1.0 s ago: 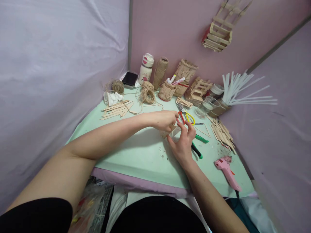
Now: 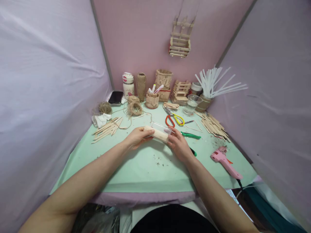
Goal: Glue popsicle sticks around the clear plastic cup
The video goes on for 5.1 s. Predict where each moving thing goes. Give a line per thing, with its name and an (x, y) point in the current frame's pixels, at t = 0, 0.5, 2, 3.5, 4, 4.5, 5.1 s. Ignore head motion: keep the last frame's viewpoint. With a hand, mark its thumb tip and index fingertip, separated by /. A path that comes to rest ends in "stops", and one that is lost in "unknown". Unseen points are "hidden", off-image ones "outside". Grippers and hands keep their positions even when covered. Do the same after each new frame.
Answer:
clear plastic cup with glued sticks: (158, 133) (162, 134) (165, 134) (162, 136) (161, 134) stops
left hand: (156, 130)/(155, 130) (159, 133)/(158, 130) (163, 137)/(158, 130) (162, 149)/(159, 131) unknown
right hand: (168, 134)/(168, 127) (168, 135)/(170, 128) (164, 137)/(173, 126) (161, 144)/(167, 138) (161, 143)/(167, 138) (179, 140)/(186, 131) (236, 131)/(232, 131)

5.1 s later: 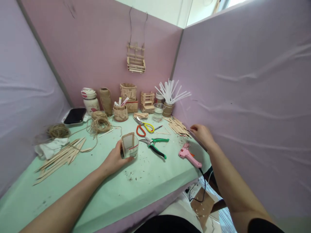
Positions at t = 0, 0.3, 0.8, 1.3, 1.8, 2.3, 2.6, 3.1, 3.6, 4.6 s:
wooden popsicle stick: hidden hidden hidden hidden (182, 123) (141, 144) (130, 153) (129, 156) (117, 152) (110, 154)
left hand: (133, 157)/(128, 141) (133, 156)/(127, 141) (133, 157)/(129, 143) (133, 159)/(129, 142) (133, 159)/(127, 139) (121, 151)/(121, 148) (124, 152)/(122, 149) (123, 152)/(125, 152) (113, 150)/(112, 148) (106, 151)/(106, 148)
right hand: (191, 129)/(189, 130) (180, 131)/(182, 131) (177, 132)/(180, 131) (182, 133)/(182, 133) (185, 125)/(186, 127) (149, 153)/(149, 154) (142, 161)/(140, 163) (141, 165)/(137, 167) (180, 153)/(185, 151) unknown

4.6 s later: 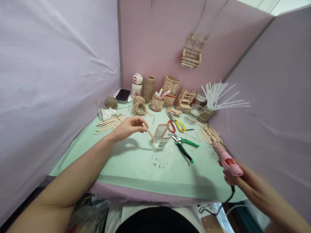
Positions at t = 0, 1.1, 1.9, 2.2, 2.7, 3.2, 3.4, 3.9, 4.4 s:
wooden popsicle stick: (150, 133) (150, 144) (150, 145) (150, 145) (150, 145) (149, 141) (149, 141) (147, 137) (147, 136)
pink hot glue gun: hidden (168, 156) (167, 156) (167, 156) (167, 156) (168, 156) (168, 156) (169, 157) (181, 158)
left hand: (148, 130)/(147, 127) (149, 139)/(149, 135) (149, 140)/(149, 136) (149, 140)/(149, 136) (149, 141)/(149, 136) (148, 137)/(147, 134) (148, 136)/(147, 133) (146, 133)/(145, 129) (146, 132)/(145, 129)

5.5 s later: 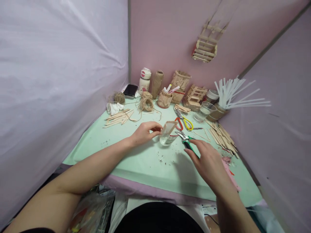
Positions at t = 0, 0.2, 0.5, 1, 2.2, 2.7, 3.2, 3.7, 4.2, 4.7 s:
clear plastic cup with glued sticks: (168, 133) (168, 133) (166, 133) (164, 132) (160, 134) stops
right hand: (186, 148)/(189, 141) (174, 138)/(176, 133) (168, 130)/(168, 129) (166, 128)/(167, 133) (167, 131)/(168, 133) (167, 133)/(169, 131) (165, 137)/(169, 127) stops

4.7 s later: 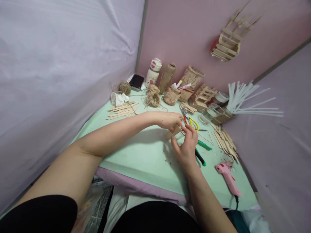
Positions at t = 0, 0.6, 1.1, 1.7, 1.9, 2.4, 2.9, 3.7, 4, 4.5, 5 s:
clear plastic cup with glued sticks: (174, 134) (174, 134) (174, 134) (175, 135) (175, 135) (174, 131) (176, 130) (188, 131) (183, 133) (179, 128) (177, 127)
wooden popsicle stick: (173, 134) (173, 135) (173, 135) (174, 135) (174, 135) (173, 134) (175, 133) (189, 132) (185, 135) hidden hidden
left hand: (172, 131)/(176, 133) (173, 131)/(176, 132) (173, 132)/(177, 133) (174, 133)/(177, 134) (175, 133)/(177, 134) (173, 134)/(183, 125) unknown
right hand: (173, 136)/(180, 128) (182, 130)/(183, 131) (181, 132)/(183, 131) (173, 137)/(180, 129) (173, 135)/(179, 131) (176, 136)/(187, 125) (177, 138)/(179, 133) (194, 134)/(197, 136) (190, 135)/(194, 137) (179, 133)/(179, 132) (177, 133)/(183, 117)

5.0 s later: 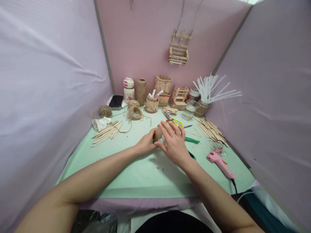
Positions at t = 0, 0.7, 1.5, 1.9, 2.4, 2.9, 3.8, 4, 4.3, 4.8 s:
wooden popsicle stick: hidden hidden hidden hidden hidden hidden (165, 153) (163, 154) (159, 145) (155, 143)
left hand: (163, 145)/(160, 130) (163, 144)/(161, 129) (163, 142)/(158, 127) (162, 142)/(157, 126) (161, 142)/(157, 127) (162, 143)/(156, 125) (163, 144)/(160, 145) (163, 145)/(159, 145) (159, 142)/(157, 142) (153, 139)/(152, 137)
right hand: (158, 140)/(159, 124) (155, 140)/(157, 124) (210, 133)/(211, 132) unknown

